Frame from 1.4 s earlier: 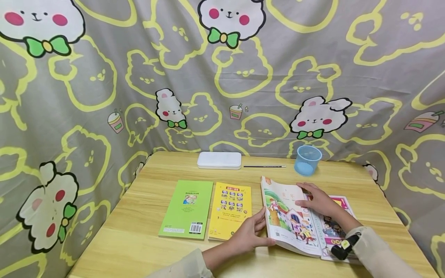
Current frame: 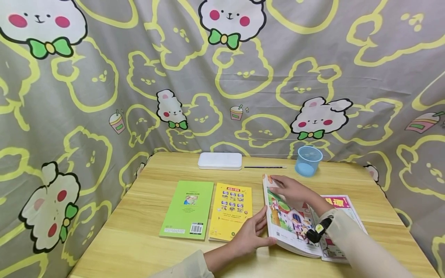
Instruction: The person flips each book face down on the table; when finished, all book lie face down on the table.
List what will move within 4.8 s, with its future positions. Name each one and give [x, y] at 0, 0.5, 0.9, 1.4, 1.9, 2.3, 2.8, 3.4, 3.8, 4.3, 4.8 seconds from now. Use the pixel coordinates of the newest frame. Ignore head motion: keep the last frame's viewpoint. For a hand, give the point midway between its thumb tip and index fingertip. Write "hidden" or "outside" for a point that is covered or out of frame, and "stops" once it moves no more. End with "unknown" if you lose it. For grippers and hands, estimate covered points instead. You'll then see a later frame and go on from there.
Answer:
thick white book with cartoon cover: [291, 215] [285, 212] [278, 210] [270, 207] [264, 207] [267, 206] [270, 208] [275, 212] [277, 214] [280, 217] [281, 218]
left hand: [273, 222] [272, 215] [271, 212] [271, 211] [273, 214] [278, 216] [281, 217] [294, 226] [299, 230] [303, 238] [293, 243]
right hand: [271, 182] [268, 172] [267, 169] [266, 165] [265, 165] [271, 168] [274, 170] [285, 177] [289, 180] [292, 185] [295, 188]

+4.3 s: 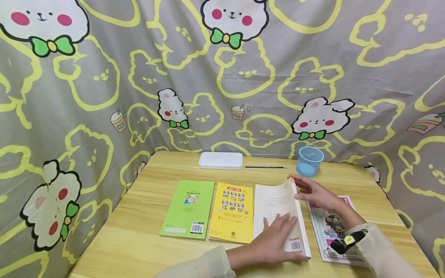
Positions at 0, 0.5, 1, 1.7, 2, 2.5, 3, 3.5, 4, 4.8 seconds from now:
left hand: [304, 238] [294, 243] [290, 246] [289, 248] [289, 249] unknown
right hand: [293, 185] [296, 188] [301, 191] [302, 197] [300, 198] [300, 199] [300, 199] [305, 197] [323, 199] [340, 202]

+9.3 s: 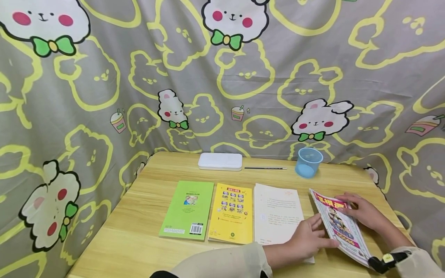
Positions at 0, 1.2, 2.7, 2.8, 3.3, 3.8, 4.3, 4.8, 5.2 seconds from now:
pale blue book with pink title: [341, 227] [340, 224] [323, 216] [323, 216] [326, 215] [331, 217] [335, 217] [339, 220] [339, 221]
left hand: [333, 229] [338, 230] [343, 227] [343, 226] [340, 233] [336, 238] [338, 243] [339, 246] [337, 248]
right hand: [340, 204] [329, 195] [323, 177] [323, 177] [327, 178] [332, 179] [341, 182] [347, 186] [348, 188]

